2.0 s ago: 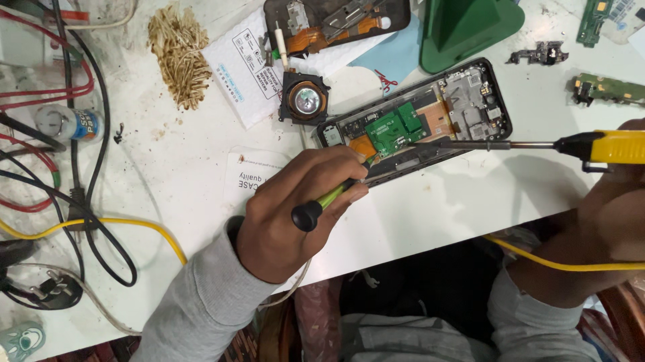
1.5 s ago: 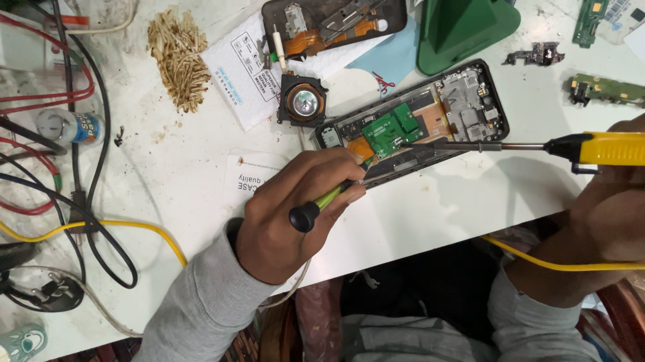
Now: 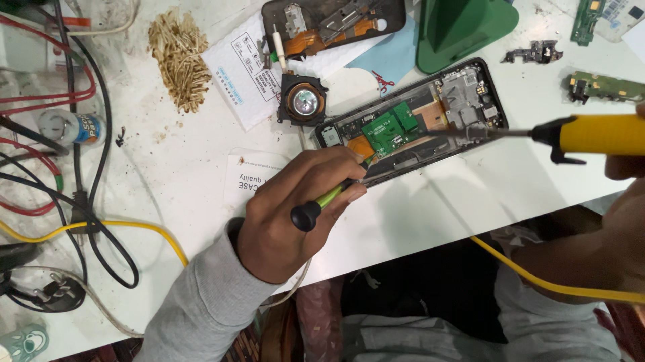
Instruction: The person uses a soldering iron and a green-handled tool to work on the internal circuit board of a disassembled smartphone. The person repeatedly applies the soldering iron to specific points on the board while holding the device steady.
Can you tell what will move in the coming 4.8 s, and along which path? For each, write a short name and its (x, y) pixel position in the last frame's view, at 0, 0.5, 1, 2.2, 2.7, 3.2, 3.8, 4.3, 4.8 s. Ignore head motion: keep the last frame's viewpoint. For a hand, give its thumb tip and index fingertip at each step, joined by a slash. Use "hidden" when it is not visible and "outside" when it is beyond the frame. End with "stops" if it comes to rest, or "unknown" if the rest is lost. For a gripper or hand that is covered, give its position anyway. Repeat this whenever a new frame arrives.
yellow soldering iron: (584, 134) (600, 153) (607, 142) outside outside (277, 25) (214, 18) (208, 24) (216, 43)
green-handled screwdriver with black cap: (329, 197) (328, 197) (329, 197) (340, 210) (334, 202) (340, 180) (333, 182) stops
left hand: (364, 190)/(354, 164) (364, 191)/(355, 164) (364, 189)/(354, 164) (374, 210)/(374, 192) (364, 209)/(365, 187) (360, 193)/(359, 168) (355, 191)/(345, 168) stops
right hand: (640, 169)/(635, 158) (640, 176)/(635, 161) (635, 178)/(632, 164) outside outside (334, 8)/outside (245, 19)/outside (238, 32)/outside (247, 42)/(223, 8)

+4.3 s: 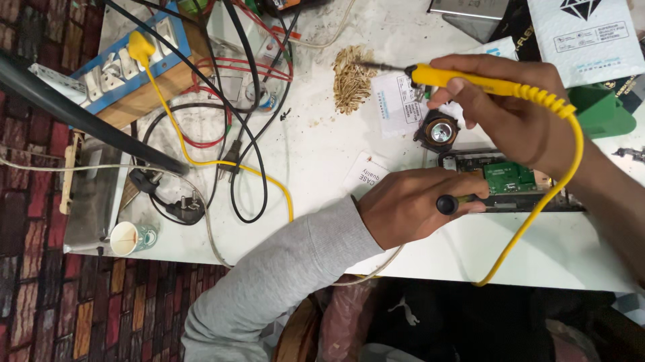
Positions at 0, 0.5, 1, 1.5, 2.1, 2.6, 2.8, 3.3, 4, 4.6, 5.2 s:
yellow soldering iron: (431, 76) (429, 87) (420, 90) (423, 87) (431, 73) (431, 75) (431, 75) (562, 24) outside (616, 336) (622, 338)
right hand: (453, 85)/(435, 64) (456, 91)/(439, 72) (445, 94)/(426, 75) (451, 83)/(431, 69) (458, 69)/(440, 59) (459, 72)/(436, 63) (459, 75)/(437, 64) outside/(589, 23) outside outside outside

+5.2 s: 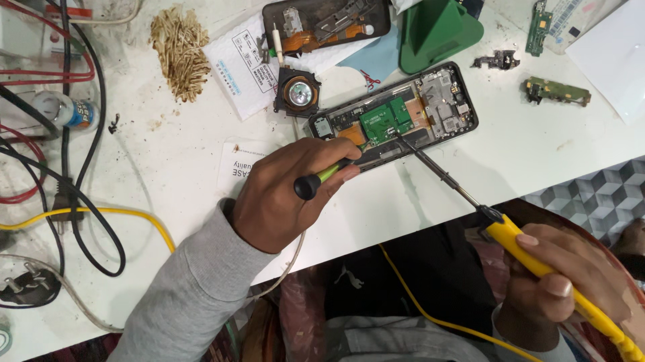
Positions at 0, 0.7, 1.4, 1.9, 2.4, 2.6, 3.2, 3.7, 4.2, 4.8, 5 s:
yellow soldering iron: (510, 237) (509, 230) (526, 179) (568, 185) (532, 187) (537, 186) (539, 188) (533, 190) (537, 189) (535, 190) (526, 188)
right hand: (560, 271)/(532, 243) (547, 254)/(531, 217) (580, 211)/(563, 185) (638, 218)/(584, 196) (622, 211)/(570, 188) (642, 211)/(570, 191) outside/(575, 194) (607, 205)/(571, 189) (644, 214)/(575, 197) (637, 209)/(569, 192) (628, 209)/(565, 193)

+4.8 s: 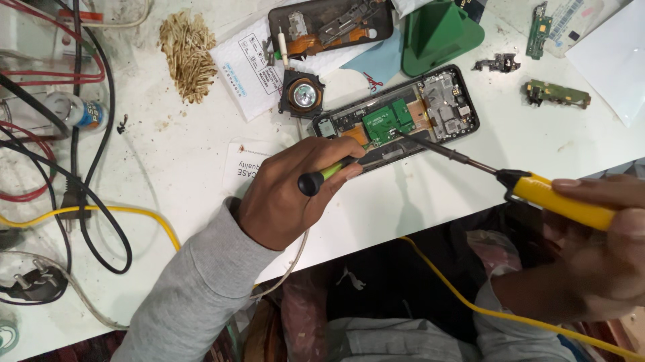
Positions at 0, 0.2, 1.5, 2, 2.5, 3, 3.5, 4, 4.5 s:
yellow soldering iron: (534, 189) (525, 187) (516, 189) (524, 187) (534, 185) (531, 188) (526, 188) (532, 188) (538, 188)
right hand: (635, 206)/(568, 191) (626, 206)/(565, 192) (617, 209)/(561, 190) (630, 204)/(566, 191) (639, 205)/(567, 191) (630, 212)/(566, 191) (629, 212)/(568, 196) (632, 209)/(571, 189) (639, 200)/(573, 191)

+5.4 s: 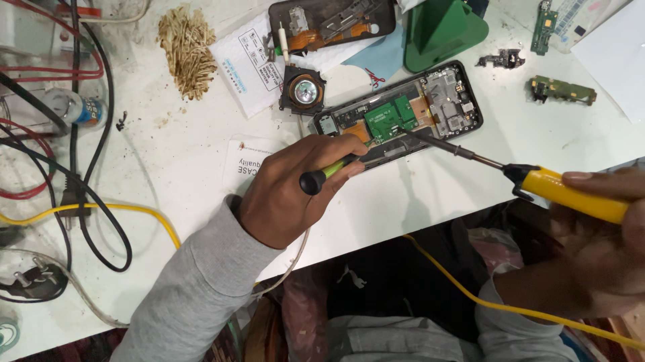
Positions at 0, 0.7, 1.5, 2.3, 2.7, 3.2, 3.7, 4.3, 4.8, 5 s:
yellow soldering iron: (543, 184) (536, 178) (543, 179) (543, 177) (586, 177) (509, 72) (253, 40) (217, 51) (225, 32) (226, 44)
green-handled screwdriver with black cap: (334, 169) (332, 169) (331, 169) (330, 170) (332, 170) (350, 164) (351, 160) (344, 164) stops
right hand: (644, 192)/(574, 184) (644, 191)/(572, 186) outside/(575, 191) (616, 197)/(576, 180) (624, 215)/(608, 184) (522, 115)/(487, 95) (289, 12)/(259, 11) (241, 45)/(215, 29) (247, 16)/(226, 14) (244, 22)/(223, 18)

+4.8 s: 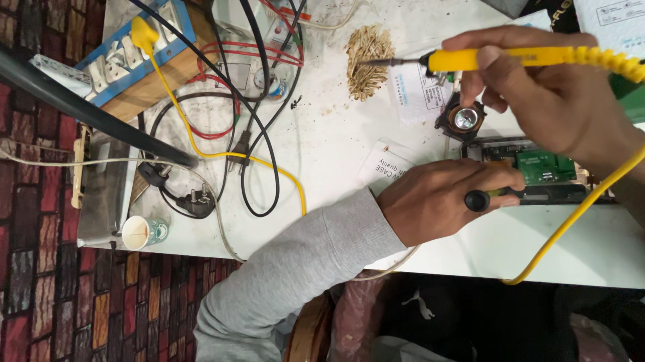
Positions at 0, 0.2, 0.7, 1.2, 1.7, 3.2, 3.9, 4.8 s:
yellow soldering iron: (450, 60) (445, 69) (478, 33) outside outside outside outside outside
left hand: (511, 207)/(509, 188) (513, 206)/(508, 188) (506, 203)/(513, 180) (505, 200)/(518, 182) (509, 197)/(520, 176) stops
right hand: (482, 53)/(451, 48) (478, 56)/(446, 51) (534, 9)/(484, 20) outside outside outside outside outside

